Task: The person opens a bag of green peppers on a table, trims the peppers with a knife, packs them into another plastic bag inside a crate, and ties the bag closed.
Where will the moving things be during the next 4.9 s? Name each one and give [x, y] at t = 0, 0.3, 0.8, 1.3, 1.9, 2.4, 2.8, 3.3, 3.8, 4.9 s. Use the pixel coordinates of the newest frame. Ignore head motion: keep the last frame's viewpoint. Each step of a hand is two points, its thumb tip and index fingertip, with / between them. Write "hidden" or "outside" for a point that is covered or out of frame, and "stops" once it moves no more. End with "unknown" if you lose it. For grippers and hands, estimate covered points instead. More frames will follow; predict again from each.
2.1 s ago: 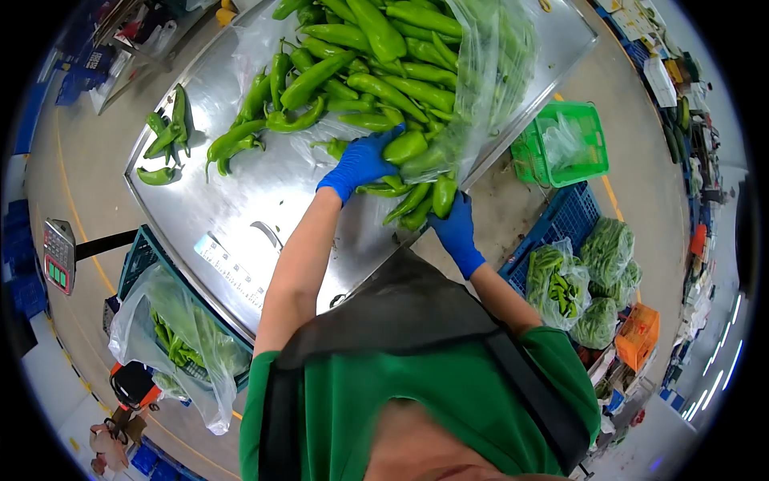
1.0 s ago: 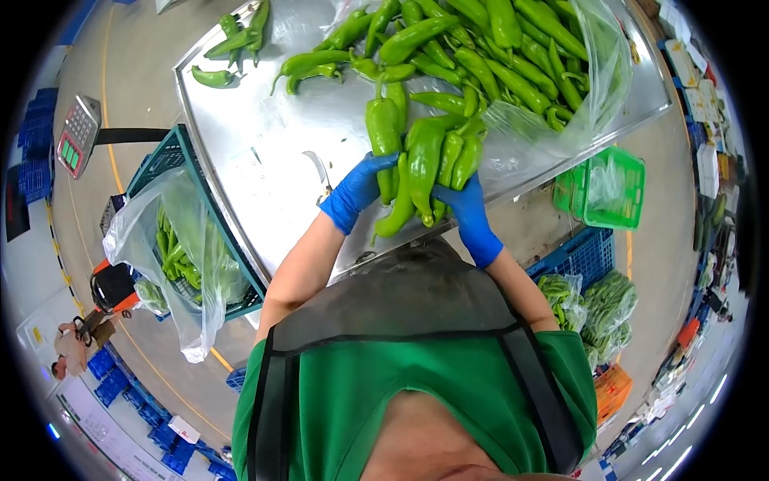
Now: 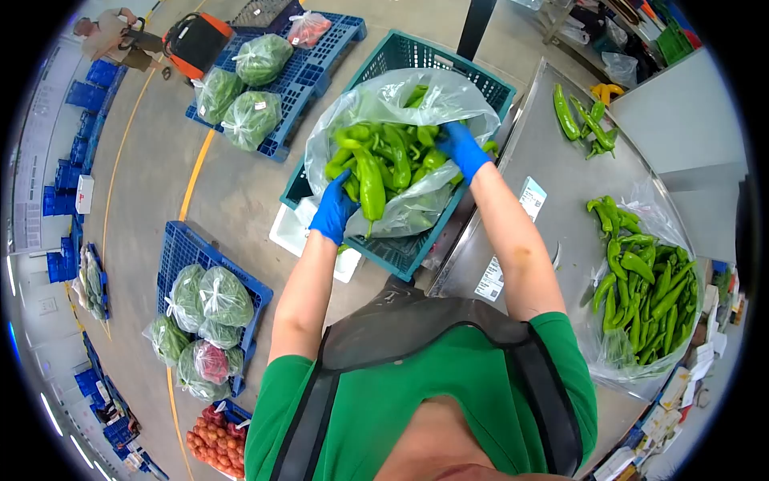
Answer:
clear plastic packing bag: [396, 150] [390, 152] [387, 158] [383, 156] [381, 138] [400, 135] [406, 139] stops
left hand: [349, 168]/[358, 162] [352, 203]/[342, 191] [297, 209]/[293, 192] [299, 240]/[303, 210] [289, 218]/[289, 183] [319, 222]/[276, 209] [419, 195]/[403, 165] [594, 274]/[613, 248] [641, 289]/[636, 281] [401, 281]/[402, 280]
right hand: [431, 117]/[427, 114] [489, 151]/[488, 139] [467, 154]/[462, 141] [381, 185]/[391, 179] [392, 26]/[402, 15] [469, 122]/[471, 97] [645, 265]/[660, 266] [626, 297]/[630, 292] [646, 307]/[642, 300] [555, 355]/[564, 342]

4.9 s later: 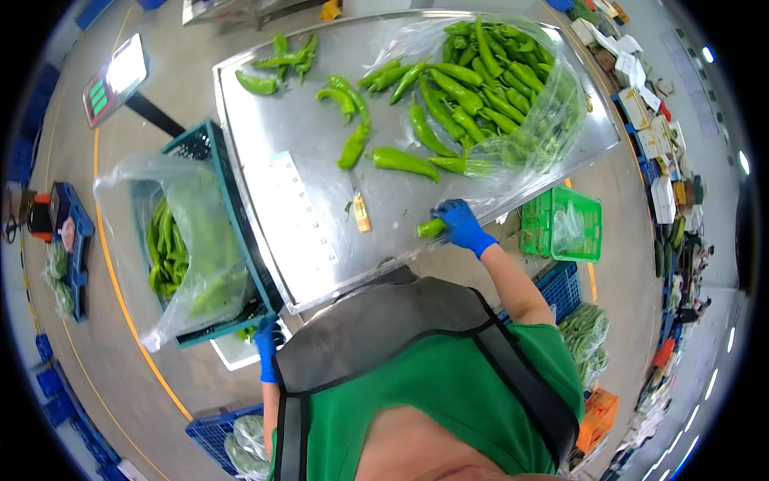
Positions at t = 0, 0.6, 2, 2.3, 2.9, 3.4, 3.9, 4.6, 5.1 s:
clear plastic packing bag: [183, 247] [183, 247] [183, 247] [183, 247] [165, 259] [169, 254] [170, 252] [177, 246] [177, 246]
small handful of green peppers: hidden [368, 154] [361, 135] [295, 157] hidden hidden hidden hidden hidden
bunch of green peppers: hidden [395, 68] [392, 94] [394, 100] [156, 175] [158, 243] hidden hidden hidden
short green pepper: hidden hidden hidden hidden hidden hidden hidden [135, 275] [285, 109]
left hand: [267, 321]/[270, 318] [359, 146]/[354, 139] [370, 150]/[337, 124] [307, 157]/[282, 131] [195, 295]/[188, 303] [196, 319]/[188, 316] [178, 328]/[163, 310] [143, 288]/[108, 279] [251, 245]/[227, 206]
right hand: [446, 230]/[437, 214] [461, 128]/[467, 111] [399, 98]/[380, 82] [401, 103]/[377, 91] [169, 220]/[146, 187] [160, 226]/[160, 227] [142, 217]/[140, 212] [125, 255]/[127, 254] [280, 94]/[283, 101]

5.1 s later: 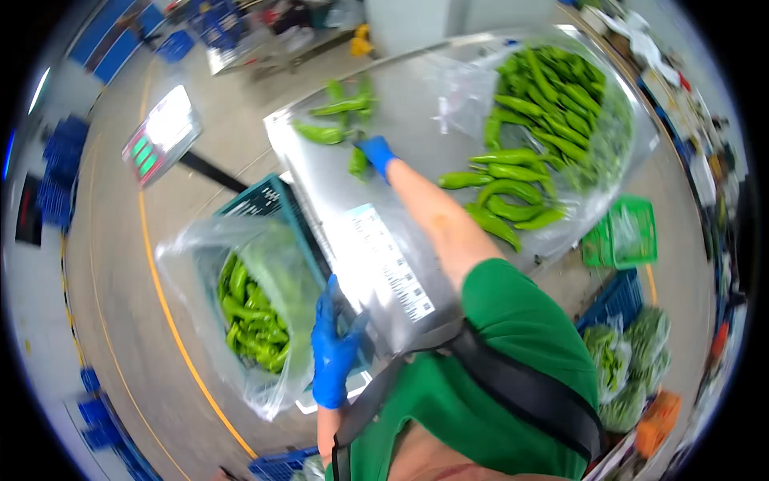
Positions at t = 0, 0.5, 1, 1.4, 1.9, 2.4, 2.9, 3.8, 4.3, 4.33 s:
short green pepper: [358, 160] [375, 148] stops
green pepper: [464, 180] [464, 180] [450, 182] [383, 235] hidden hidden hidden hidden hidden hidden
small handful of green peppers: [511, 164] [519, 149] [519, 141] [448, 197] [237, 304] hidden hidden hidden hidden hidden
bunch of long green peppers: [505, 207] [505, 207] [505, 207] [505, 207] [505, 207] [492, 217] [513, 206] [429, 200] [253, 318] [251, 324]
small handful of green peppers: hidden hidden hidden hidden hidden hidden [500, 122] [521, 160] [258, 287] [246, 302]
left hand: [368, 317]/[335, 279] [453, 195]/[451, 173] [442, 175]/[459, 167] [358, 237]/[381, 224] [292, 348]/[283, 349] [352, 319]/[337, 308] [499, 227]/[509, 189] [434, 229]/[437, 212] [292, 339]/[258, 341] [295, 347]/[257, 348]
right hand: [350, 145]/[354, 151] [518, 172]/[513, 142] [526, 170]/[523, 141] [467, 198]/[446, 208] [249, 301]/[248, 295] [492, 200]/[496, 171] [504, 135]/[509, 121] [533, 175]/[532, 165] [280, 302]/[277, 297] [269, 312]/[265, 304]

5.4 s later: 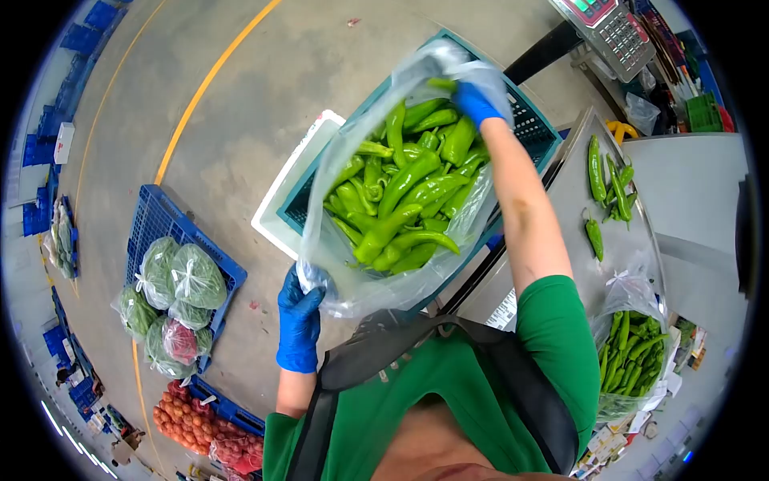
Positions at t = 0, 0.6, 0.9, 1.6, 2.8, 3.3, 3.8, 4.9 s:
clear plastic packing bag: [402, 180] [415, 190] [413, 199] [439, 175] stops
curved knife with wooden handle: [538, 333] [538, 333] [538, 333] [538, 333] [538, 333] [538, 329] [580, 368] [556, 341]
long green pepper: hidden hidden [467, 168] [507, 179] [627, 231] [617, 258] stops
large green pepper: hidden hidden hidden [456, 208] [453, 173] [530, 277] [563, 358] hidden
left hand: [323, 292]/[314, 259] [337, 319]/[327, 256] [338, 320]/[332, 263] [432, 241]/[421, 213] [433, 199]/[419, 174] [526, 277]/[530, 258] [557, 376]/[566, 349] [524, 262]/[536, 251]
right hand: [456, 80]/[455, 63] [433, 187]/[423, 163] [450, 170]/[453, 153] [522, 140]/[493, 139] [619, 248]/[632, 236] [528, 330]/[546, 326] [575, 368]/[590, 358] [549, 371]/[555, 366]

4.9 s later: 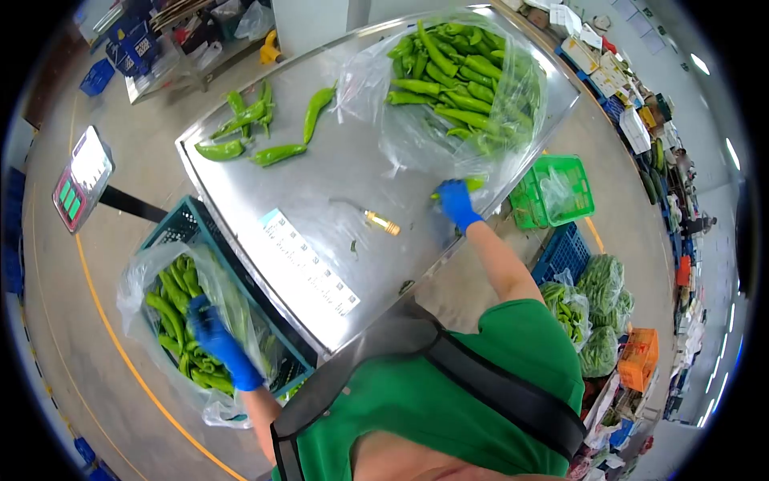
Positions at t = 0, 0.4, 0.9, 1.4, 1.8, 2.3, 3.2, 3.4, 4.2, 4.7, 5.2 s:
pointed green pepper: [464, 186] [391, 211] [388, 224] [383, 138] [423, 166] [423, 166] hidden hidden hidden hidden hidden
large bunch of green peppers: hidden hidden hidden hidden hidden [389, 123] [400, 97] [400, 98] [206, 366] [164, 351] [164, 351]
left hand: [215, 307]/[204, 298] [422, 210]/[423, 178] [397, 224]/[413, 201] [400, 125]/[392, 121] [413, 91]/[404, 72] [381, 108]/[380, 112] [382, 89]/[383, 93] [370, 97]/[376, 99] [178, 384]/[180, 356] [190, 364]/[169, 371] [205, 405]/[211, 392]
right hand: [439, 202]/[435, 192] [461, 110]/[465, 89] [479, 92]/[488, 64] [474, 126]/[466, 101] [463, 115]/[468, 96] [455, 113]/[449, 99] [412, 95]/[402, 82] [409, 99]/[400, 84] [206, 345]/[196, 341] [188, 300]/[173, 282] [117, 282]/[120, 283]

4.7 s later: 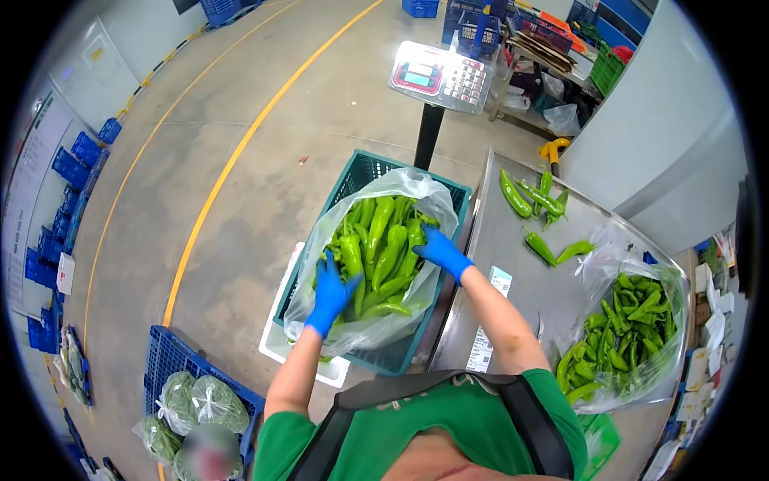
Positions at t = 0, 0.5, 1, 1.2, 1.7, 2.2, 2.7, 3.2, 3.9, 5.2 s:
clear plastic packing bag: [373, 259] [373, 257] [375, 256] [390, 254] [377, 251] stops
bunch of green peppers: hidden hidden hidden hidden hidden [571, 359] [584, 359] [583, 357] [577, 335] [388, 266]
left hand: [356, 274]/[328, 251] [325, 307]/[336, 305] [324, 354]/[332, 321] [332, 324]/[337, 307] [358, 354]/[349, 339] [541, 401]/[561, 380] [574, 362]/[576, 347] [565, 371]/[592, 343] [573, 354]/[573, 356] [382, 239]/[369, 230]
right hand: [413, 245]/[417, 221] [413, 172]/[408, 172] [418, 128]/[427, 134] [435, 168]/[442, 151] [591, 377]/[609, 363] [600, 350]/[611, 341] [597, 381]/[609, 362] [590, 379]/[600, 363] [596, 325]/[588, 316] [404, 239]/[406, 226]

